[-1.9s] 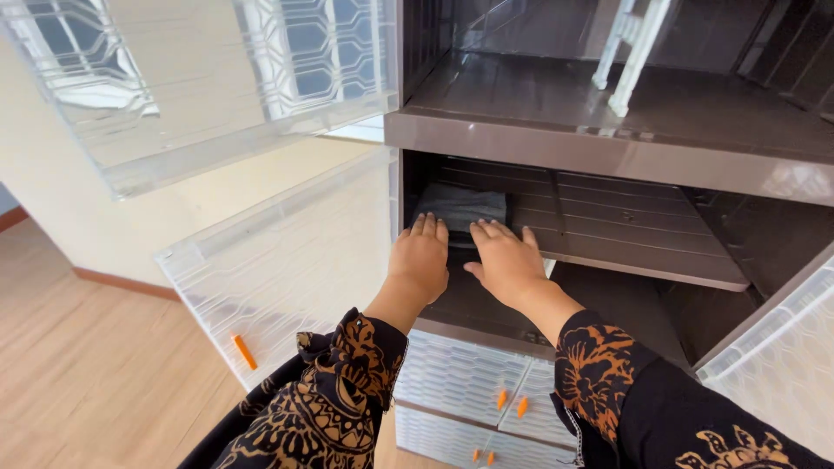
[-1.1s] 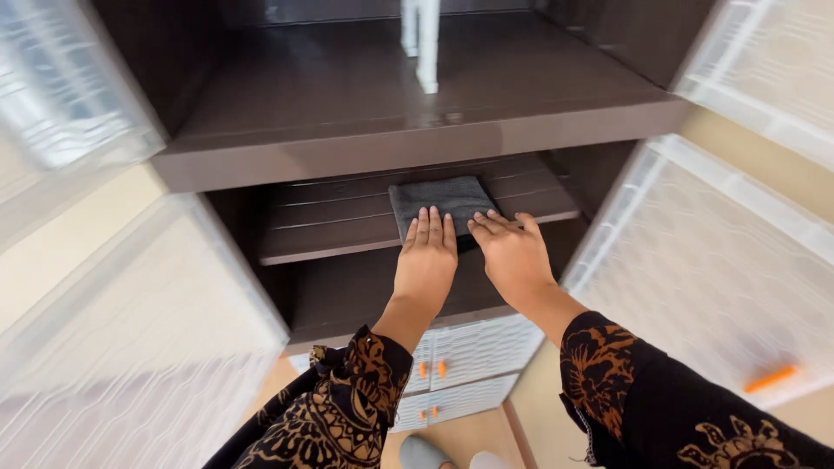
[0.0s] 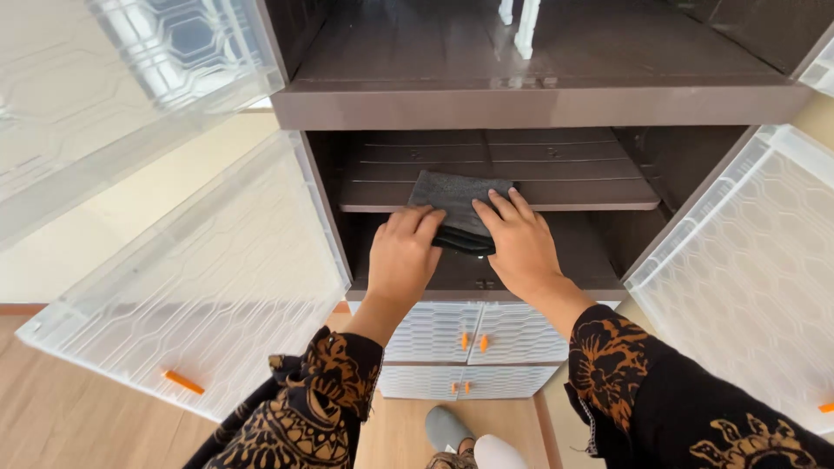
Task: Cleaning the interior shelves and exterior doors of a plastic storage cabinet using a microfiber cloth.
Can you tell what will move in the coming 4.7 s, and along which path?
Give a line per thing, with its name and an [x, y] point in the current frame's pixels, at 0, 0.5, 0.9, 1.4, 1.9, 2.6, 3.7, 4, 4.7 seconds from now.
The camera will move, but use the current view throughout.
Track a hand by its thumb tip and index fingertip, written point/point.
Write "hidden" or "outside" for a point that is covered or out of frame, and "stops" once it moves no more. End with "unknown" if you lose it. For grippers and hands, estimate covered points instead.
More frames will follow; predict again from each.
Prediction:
folded gray microfiber cloth: [460, 210] [430, 291] [443, 322] [435, 309] [438, 282] [427, 290] [436, 224] [434, 192] [439, 229]
left hand: [439, 250]/[445, 217] [370, 258]/[412, 265] [408, 316]/[411, 312] [406, 312]/[396, 272] [416, 291]/[418, 268] [417, 333]/[418, 290] [443, 240]/[433, 212] [442, 210]/[434, 183] [429, 271]/[427, 236]
right hand: [494, 250]/[476, 202] [487, 319]/[454, 266] [492, 328]/[468, 326] [467, 308]/[464, 292] [457, 285]/[458, 265] [444, 316]/[449, 286] [456, 237]/[469, 216] [455, 206]/[468, 188] [457, 260]/[463, 234]

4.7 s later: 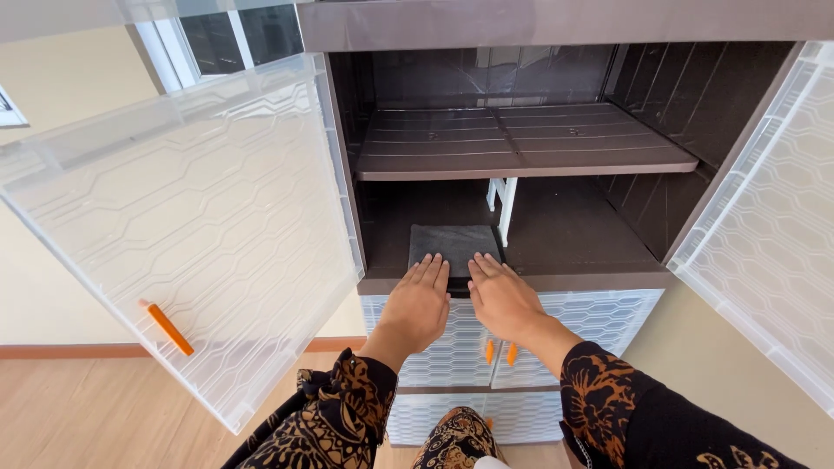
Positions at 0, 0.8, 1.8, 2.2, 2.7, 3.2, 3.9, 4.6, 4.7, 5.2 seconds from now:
folded gray microfiber cloth: [455, 255] [446, 175] [428, 251] [412, 223] [411, 169] [427, 209] [515, 311] [580, 317] [578, 313] [554, 283]
left hand: [447, 293]/[443, 262] [439, 193]/[432, 174] [421, 294]/[411, 256] [412, 248]/[395, 229] [409, 190]/[392, 174] [423, 236]/[407, 217] [485, 347]/[492, 322] [560, 346]/[560, 322] [558, 343]/[556, 323] [542, 319]/[532, 290]
right hand: [472, 283]/[475, 261] [458, 193]/[463, 180] [443, 277]/[445, 259] [428, 245]/[430, 230] [427, 189]/[427, 178] [434, 235]/[444, 217] [564, 342]/[546, 326] [638, 347]/[618, 328] [634, 346]/[615, 325] [601, 311]/[586, 290]

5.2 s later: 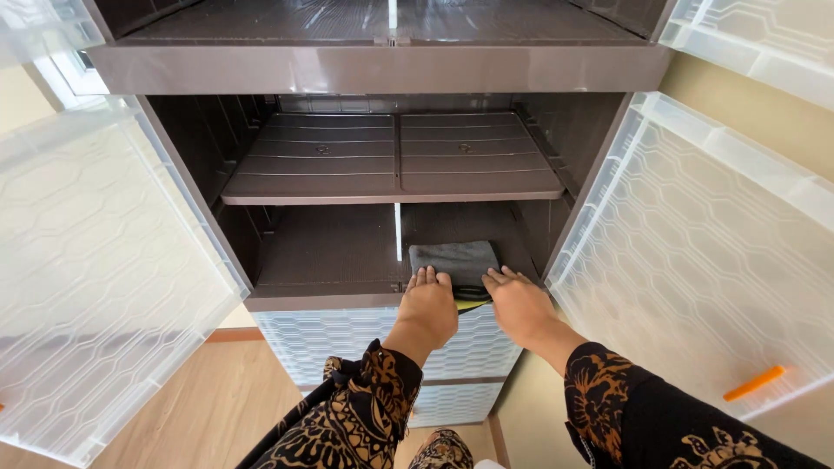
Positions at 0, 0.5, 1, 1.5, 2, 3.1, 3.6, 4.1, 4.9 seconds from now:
folded gray microfiber cloth: [455, 270] [445, 184] [447, 193] [473, 255] [490, 203] [439, 290] [338, 311] [376, 322] [437, 324]
left hand: [441, 308]/[434, 276] [451, 209]/[429, 188] [436, 229]/[429, 196] [468, 278]/[461, 255] [484, 224]/[485, 203] [407, 324]/[420, 296] [312, 345]/[313, 313] [362, 363]/[372, 317] [409, 362]/[427, 315]
right hand: [500, 300]/[488, 277] [472, 204]/[479, 185] [476, 209]/[477, 200] [515, 283]/[509, 271] [507, 234]/[512, 207] [468, 323]/[455, 297] [374, 337]/[352, 320] [414, 340]/[408, 325] [463, 353]/[465, 337]

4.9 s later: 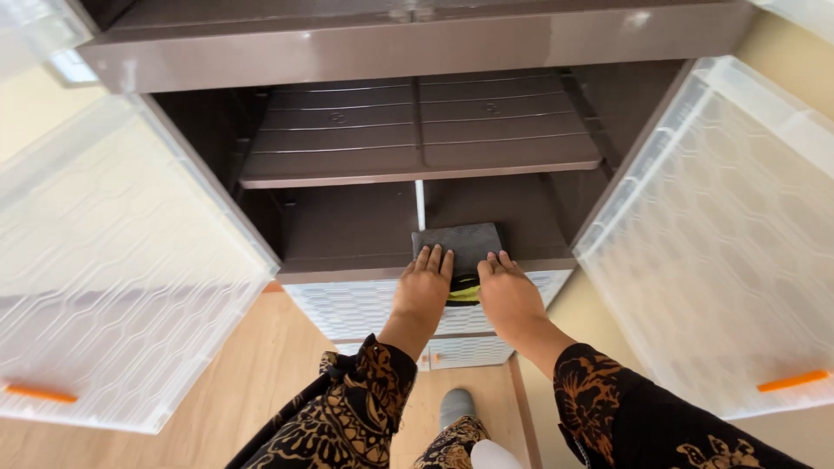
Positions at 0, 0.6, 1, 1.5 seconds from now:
folded gray microfiber cloth: [459, 258] [332, 270] [426, 271] [503, 269]
left hand: [430, 295]/[449, 250] [307, 307]/[318, 260] [408, 308]/[414, 262] [478, 294]/[497, 259]
right hand: [486, 287]/[489, 271] [375, 288]/[361, 271] [474, 304]/[460, 275] [546, 306]/[542, 279]

